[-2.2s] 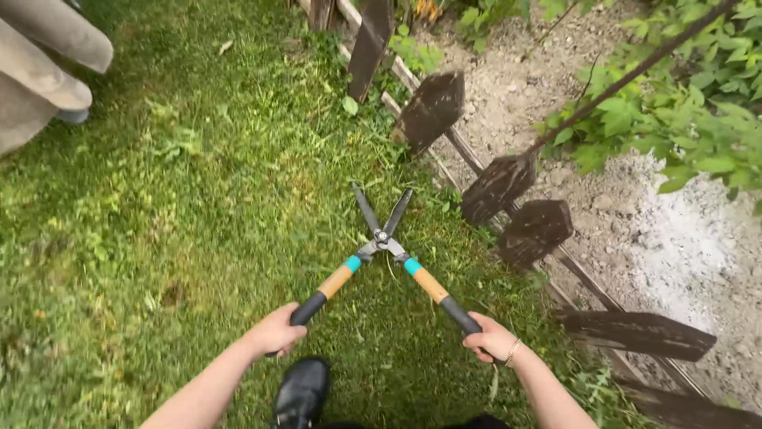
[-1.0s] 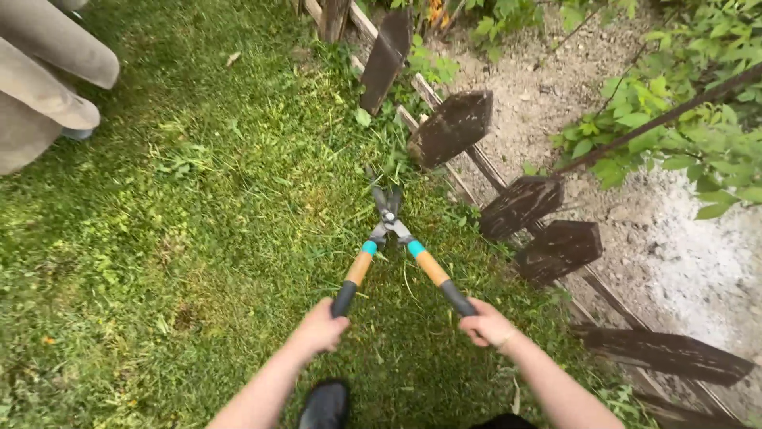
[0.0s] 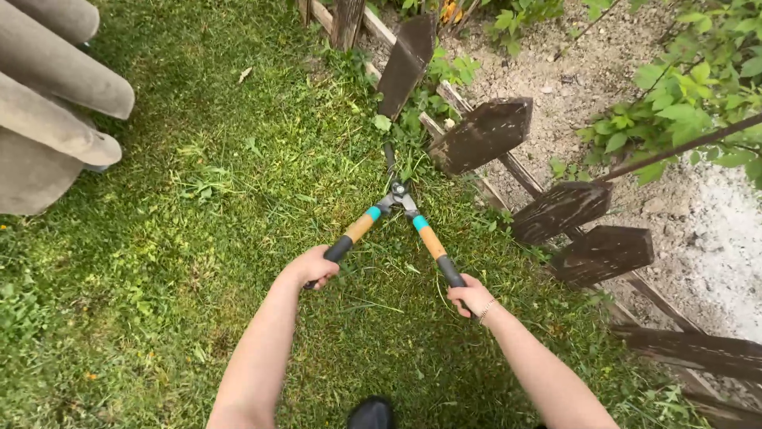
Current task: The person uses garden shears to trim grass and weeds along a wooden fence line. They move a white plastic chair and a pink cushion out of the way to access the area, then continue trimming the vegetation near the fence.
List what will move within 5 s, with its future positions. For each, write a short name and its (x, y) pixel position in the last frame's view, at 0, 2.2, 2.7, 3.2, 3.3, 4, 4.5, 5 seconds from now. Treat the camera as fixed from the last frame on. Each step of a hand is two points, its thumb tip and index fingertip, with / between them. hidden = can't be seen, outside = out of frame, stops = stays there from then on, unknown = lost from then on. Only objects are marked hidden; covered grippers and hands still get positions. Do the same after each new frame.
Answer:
garden shears with wooden handles: (398, 192) hidden hidden (387, 275) (402, 273) (367, 230) (398, 223) (391, 218)
right hand: (448, 297)/(449, 289) (420, 186)/(434, 167) (394, 204)/(390, 190) (475, 340)/(487, 332) (501, 347)/(498, 340) (439, 323)/(454, 316) (483, 307)/(491, 306) (468, 313)/(478, 314)

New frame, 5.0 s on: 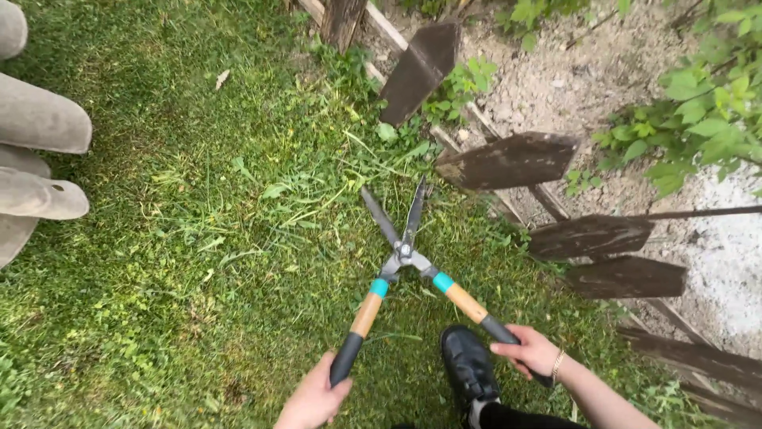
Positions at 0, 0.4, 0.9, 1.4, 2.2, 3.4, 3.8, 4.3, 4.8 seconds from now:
garden shears with wooden handles: (405, 251) (397, 202) (334, 252) (406, 211) (335, 237) (357, 192) (381, 194) (368, 187) (351, 179)
left hand: (352, 381)/(348, 363) (372, 325)/(362, 309) (356, 406)/(340, 395) (363, 326)/(358, 311) (378, 378)/(365, 370) (317, 309)/(310, 294) (398, 312)/(388, 310) (350, 308)/(341, 298) (292, 291)/(291, 278)
right hand: (492, 351)/(501, 348) (462, 297)/(471, 298) (446, 333)/(454, 324) (469, 306)/(477, 310) (429, 337)/(429, 324) (425, 293)/(428, 286) (464, 279)/(468, 272) (427, 294)/(434, 287) (416, 288)/(420, 283)

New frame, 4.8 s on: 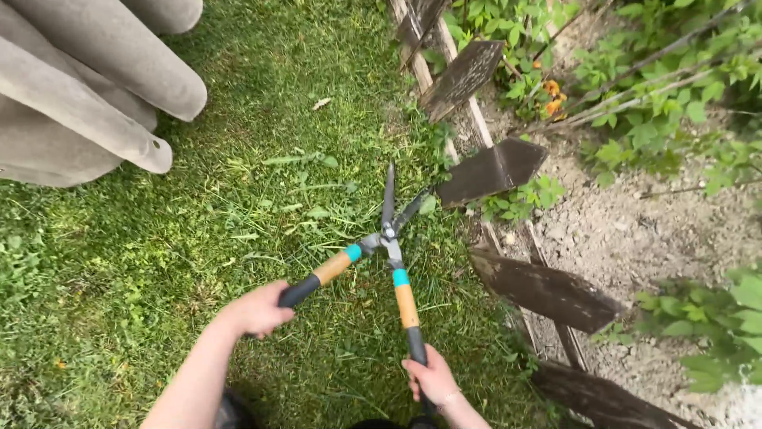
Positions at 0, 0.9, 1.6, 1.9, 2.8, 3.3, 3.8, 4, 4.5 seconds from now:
garden shears with wooden handles: (388, 235) (390, 245) (405, 225) (401, 210) (418, 202) (414, 201) (406, 212) (407, 218) (376, 226)
left hand: (291, 315)/(295, 301) (312, 350)/(312, 336) (323, 321)/(322, 311) (302, 298)/(306, 286) (366, 300)/(359, 284) (353, 298)/(349, 288) (353, 321)/(350, 312) (368, 336)/(362, 323) (364, 362)/(353, 359)
right hand: (402, 363)/(409, 360) (406, 371)/(410, 362) (418, 347)/(423, 342) (433, 340)/(435, 338) (450, 317)/(449, 313) (429, 320)/(426, 314) (402, 332)/(406, 329) (409, 337)/(414, 335) (429, 344)/(428, 330)

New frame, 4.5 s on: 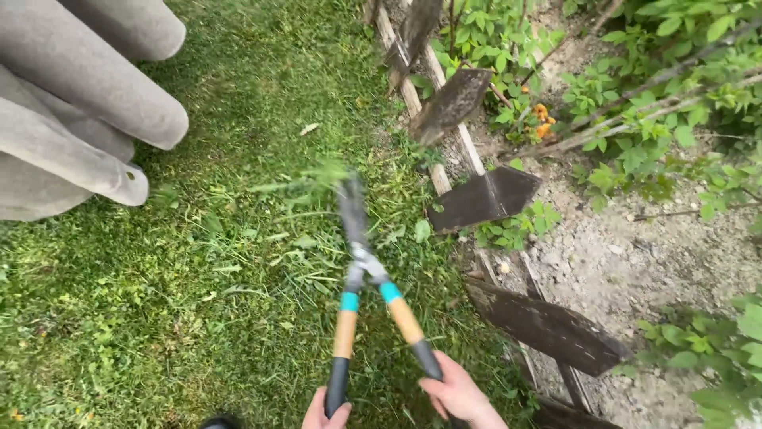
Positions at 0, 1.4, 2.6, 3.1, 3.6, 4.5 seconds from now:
garden shears with wooden handles: (361, 254) (386, 247) (361, 210) (351, 167) (347, 186) (370, 162)
left hand: (349, 402)/(338, 399) (341, 375)/(336, 364) (303, 320)/(303, 310) (310, 263)/(306, 253) (332, 306)/(325, 296) (336, 264)/(332, 261)
right hand: (418, 383)/(417, 366) (440, 370)/(435, 359) (416, 320)/(412, 307) (374, 273)/(375, 262) (377, 303)/(377, 294) (377, 265)/(380, 263)

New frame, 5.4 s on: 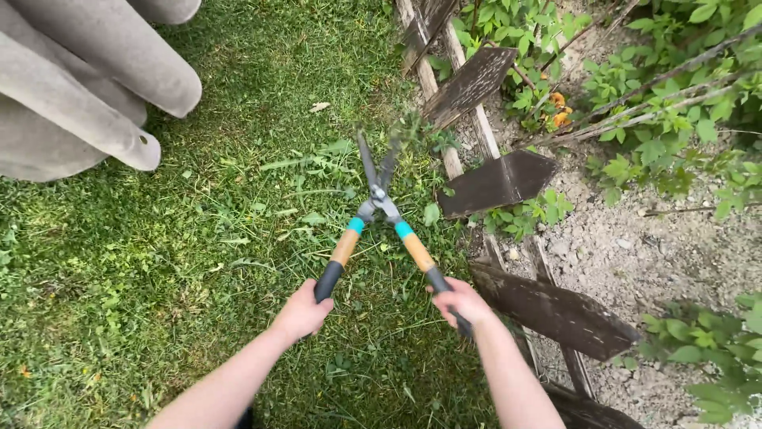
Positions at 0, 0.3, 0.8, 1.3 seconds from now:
garden shears with wooden handles: (377, 195) (360, 206) (402, 213) (407, 204)
left hand: (333, 304)/(328, 293) (337, 336)/(329, 324) (345, 317)/(340, 308) (373, 316)/(365, 304)
right hand: (435, 307)/(425, 291) (399, 331)/(394, 320) (441, 332)/(436, 320) (448, 318)/(444, 305)

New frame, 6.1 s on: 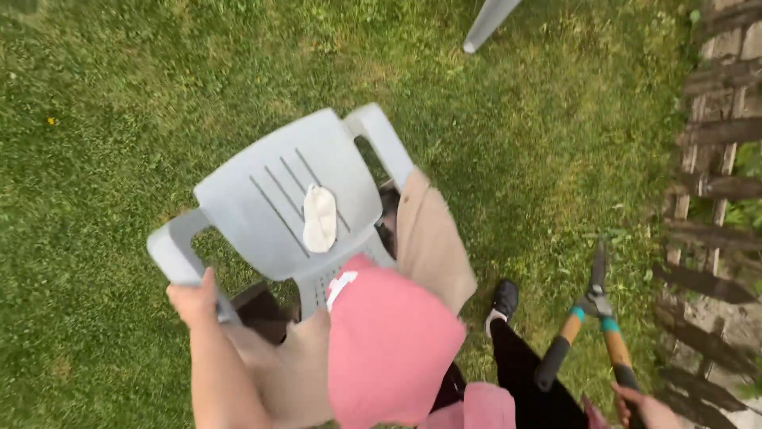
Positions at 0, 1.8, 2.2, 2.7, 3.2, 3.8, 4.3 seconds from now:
garden shears with wooden handles: (595, 298) (655, 145) (645, 120) (641, 101) (675, 114) (677, 113) (661, 125)
white plastic chair draped with a beige coat and pink cushion: (316, 238) hidden (511, 77) hidden hidden hidden hidden
white plastic chair: (491, 19) hidden hidden outside hidden hidden hidden
right hand: (609, 384)/(624, 404) (652, 201)/(653, 209) (639, 164)/(631, 171) (606, 142)/(606, 151) (640, 154)/(636, 158) (639, 113)/(635, 118) (632, 154)/(629, 162)

